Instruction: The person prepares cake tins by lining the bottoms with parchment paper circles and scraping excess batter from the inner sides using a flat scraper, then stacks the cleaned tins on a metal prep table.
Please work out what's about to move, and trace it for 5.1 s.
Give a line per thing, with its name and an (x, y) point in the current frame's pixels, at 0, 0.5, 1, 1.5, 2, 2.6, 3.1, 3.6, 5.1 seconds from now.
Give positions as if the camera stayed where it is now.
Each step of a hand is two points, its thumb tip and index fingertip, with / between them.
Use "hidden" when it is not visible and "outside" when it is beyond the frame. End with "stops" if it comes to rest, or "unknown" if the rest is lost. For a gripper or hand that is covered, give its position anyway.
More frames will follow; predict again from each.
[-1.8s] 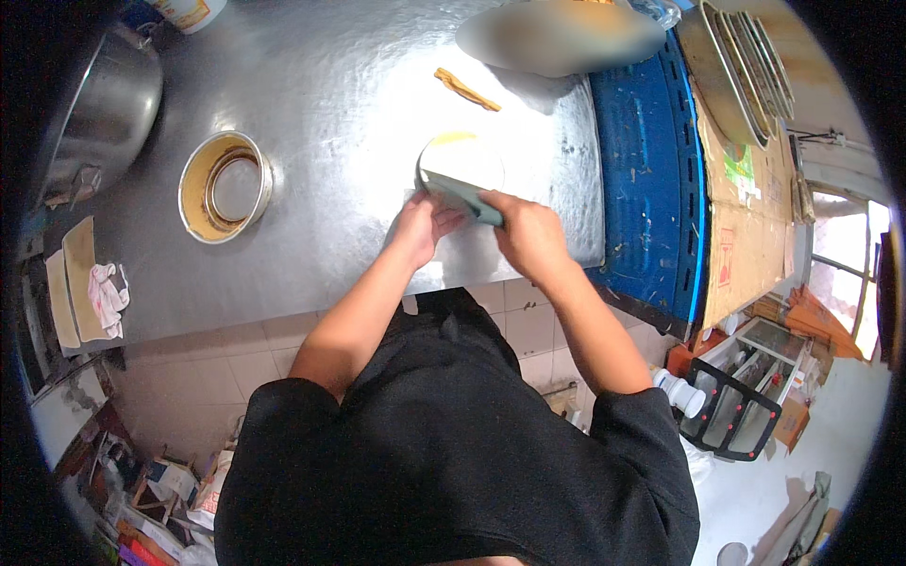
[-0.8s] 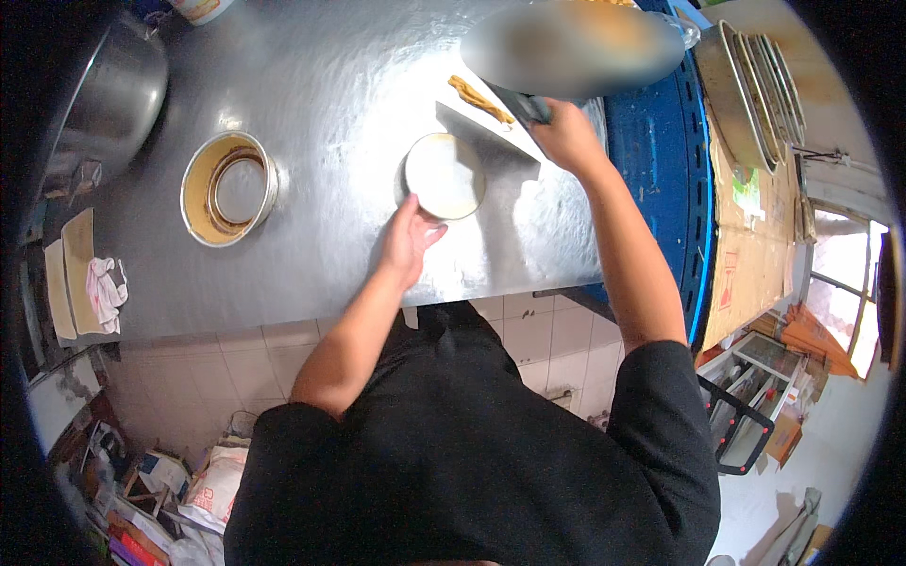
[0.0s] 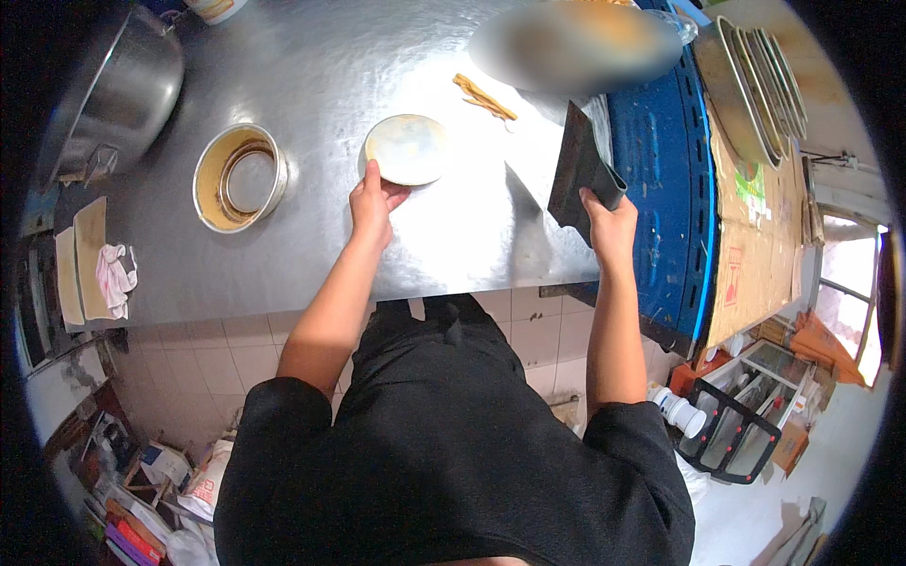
dark green flat scraper: (579, 173) (577, 176) (494, 176) (442, 184) (441, 107) (546, 159) (495, 118) (508, 128) (491, 120)
round metal tin base disc: (406, 150) (451, 186) (445, 164) (450, 167) (448, 161) (438, 137) (431, 144) (418, 122) (417, 157)
left hand: (376, 163)/(388, 163) (413, 176)/(416, 181) (426, 186)/(433, 185) (442, 201)/(444, 190) (440, 193)/(444, 191) (432, 156)/(432, 145) (427, 178)/(426, 151) (415, 163)/(410, 143) (402, 185)/(407, 147)
right hand: (585, 190)/(588, 182) (580, 196)/(584, 189) (528, 209)/(516, 179) (473, 201)/(463, 194) (465, 115)/(469, 112) (558, 177)/(549, 142) (508, 182)/(483, 133) (504, 157)/(501, 141) (513, 191)/(483, 126)

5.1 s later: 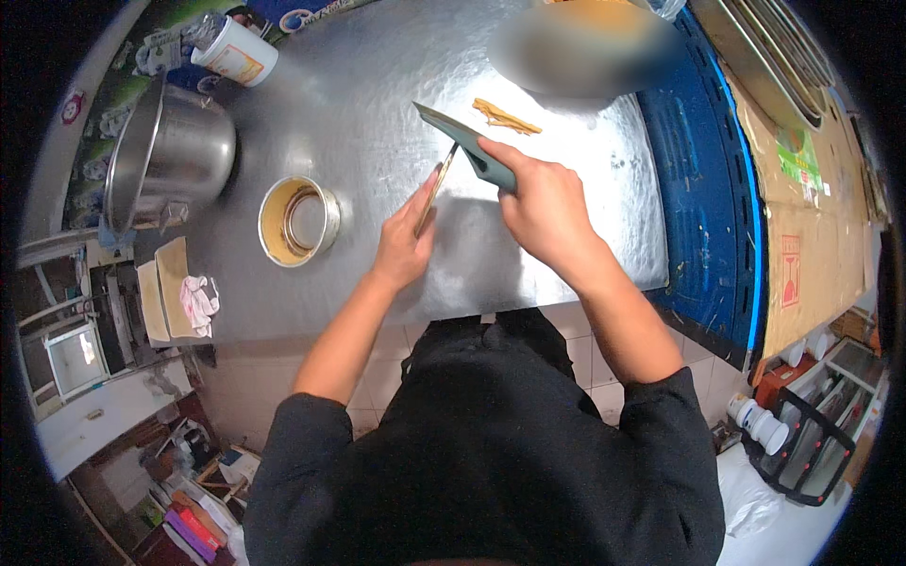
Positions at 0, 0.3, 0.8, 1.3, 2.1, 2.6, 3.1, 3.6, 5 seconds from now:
dark green flat scraper: (474, 149) (520, 159) (545, 156) (480, 160) (500, 178) (537, 142) (439, 229) (490, 187) (483, 144)
round metal tin base disc: (436, 190) (414, 166) (469, 170) (438, 180) (416, 172) (469, 201) (419, 152) (442, 151) (778, 236)
strip of golden cake scrapings: (505, 117) (505, 117) (505, 117) (505, 117) (505, 117) (505, 117) (505, 117) (505, 117) (452, 153)
left hand: (428, 217)/(426, 182) (416, 203)/(413, 180) (413, 182)/(453, 173) (444, 213)/(437, 183) (422, 219)/(424, 197) (445, 204)/(465, 182) (428, 186)/(414, 149) (449, 215)/(444, 182) (428, 198)/(422, 181)
right hand: (512, 211)/(467, 156) (525, 185)/(515, 164) (534, 169)/(513, 160) (511, 221)/(462, 172) (505, 191)/(502, 179) (534, 170)/(522, 158) (494, 255)/(453, 211) (489, 223)/(477, 185) (486, 126)/(482, 105)

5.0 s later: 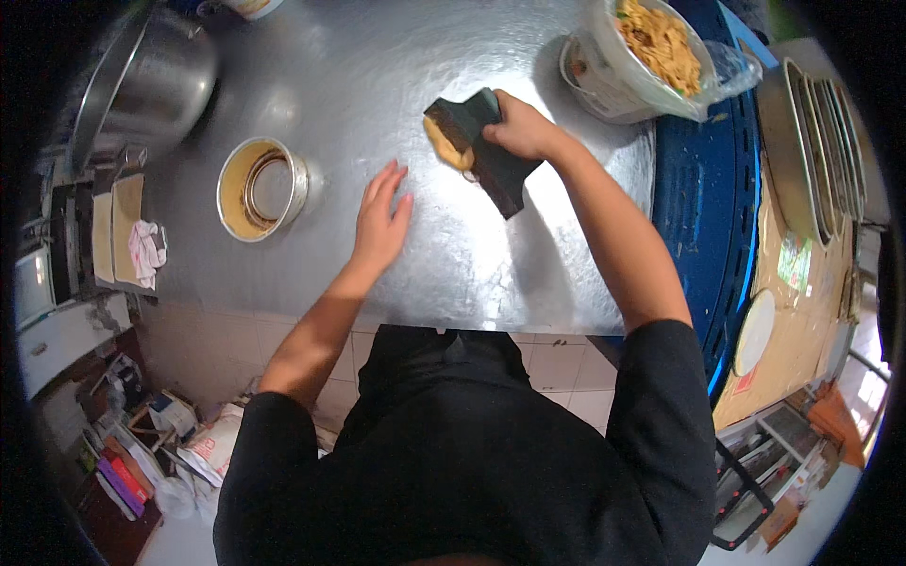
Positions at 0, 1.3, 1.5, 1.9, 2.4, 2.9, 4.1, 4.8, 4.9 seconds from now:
dark green flat scraper: (484, 147) (726, 97) (740, 79) (688, 211) (498, 257) (520, 240) (524, 243) (514, 245) (513, 246)
round metal cake tin: (262, 188) (262, 188) (262, 188) (262, 188) (422, 163) (509, 164) (531, 159) (517, 163) (520, 162)
left hand: (411, 195)/(408, 173) (718, 62)/(717, 35) (715, 73)/(710, 36) (230, 188)/(196, 197) (393, 151)/(391, 109) (477, 164)/(512, 130) (509, 170)/(518, 114) (475, 174)/(471, 127) (477, 173)/(476, 126)
right hand: (495, 129)/(496, 104) (750, 79)/(747, 73) (764, 64)/(756, 64) (729, 220)/(729, 205) (523, 227)/(548, 201) (501, 169)/(510, 151) (493, 141)/(508, 124) (487, 166)/(492, 132) (494, 171)/(493, 140)

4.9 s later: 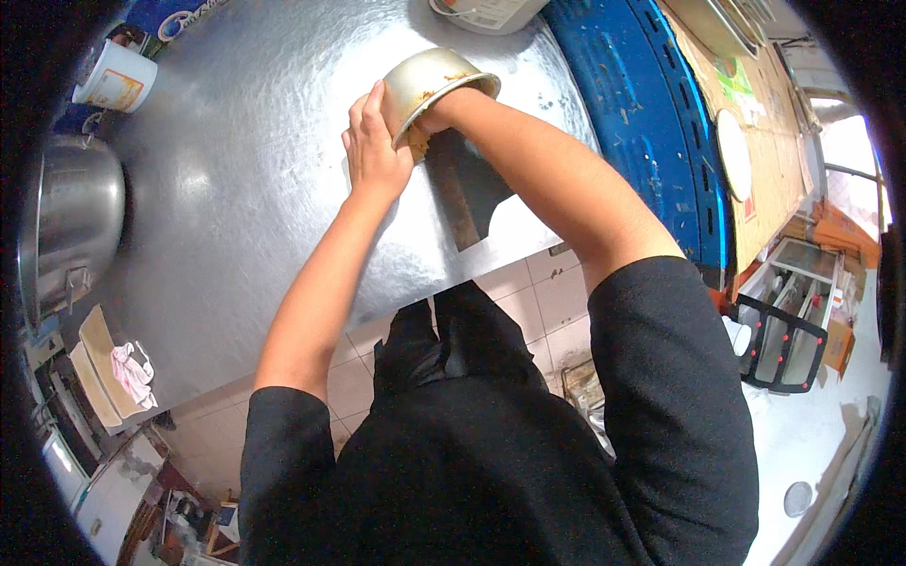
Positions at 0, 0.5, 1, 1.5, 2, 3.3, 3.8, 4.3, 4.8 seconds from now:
dark green flat scraper: (467, 184) (486, 179) (468, 171) (468, 187) (458, 191) (474, 165) (480, 164) (472, 164) (461, 171)
round metal cake tin: (435, 93) (454, 93) (448, 85) (436, 96) (436, 91) (445, 80) (447, 78) (450, 74) (440, 78)
clump of yellow cake scrapings: (416, 140) (435, 136) (427, 127) (422, 141) (422, 140) (425, 124) (426, 122) (423, 116) (412, 123)
left hand: (400, 129)/(378, 83) (414, 131)/(398, 81) (422, 131)/(384, 84) (432, 129)/(383, 88) (415, 121)/(363, 85) (422, 134)/(374, 80) (424, 128)/(377, 79) (422, 123)/(374, 78) (416, 132)/(369, 84)
right hand: (415, 121)/(401, 96) (426, 119)/(426, 93) (440, 117)/(430, 78) (427, 117)/(420, 78) (410, 120)/(403, 90) (418, 109)/(405, 72) (430, 102)/(419, 72) (415, 117)/(413, 78) (407, 113)/(409, 91)

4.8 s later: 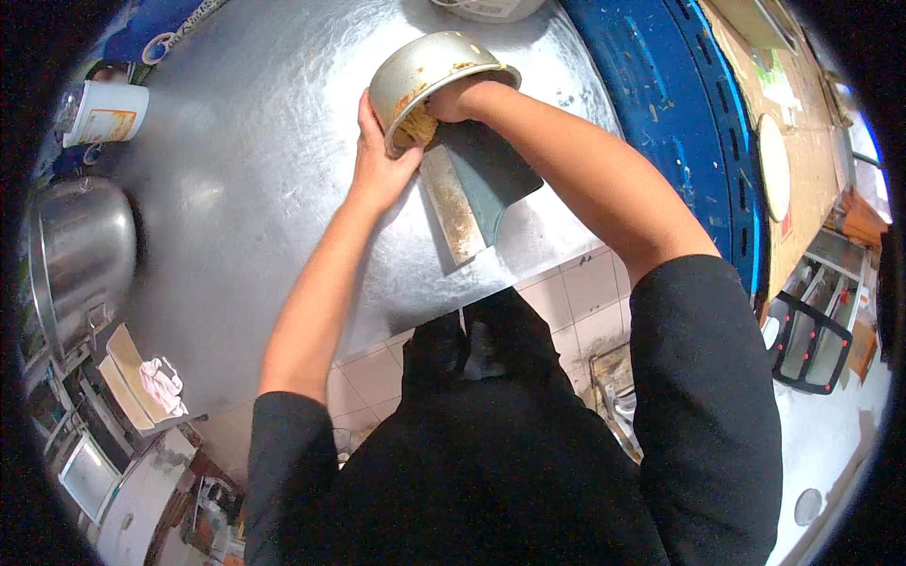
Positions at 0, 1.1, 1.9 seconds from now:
dark green flat scraper: (474, 177) (541, 145) (540, 144)
round metal cake tin: (437, 85) (296, 178) (319, 178)
clump of yellow cake scrapings: (418, 127) (475, 12) hidden
left hand: (420, 142)/(362, 94) (249, 223)/(245, 215) (294, 215)/(273, 218)
right hand: (410, 119)/(412, 93) (502, 9)/(496, 23) (487, 81)/(511, 76)

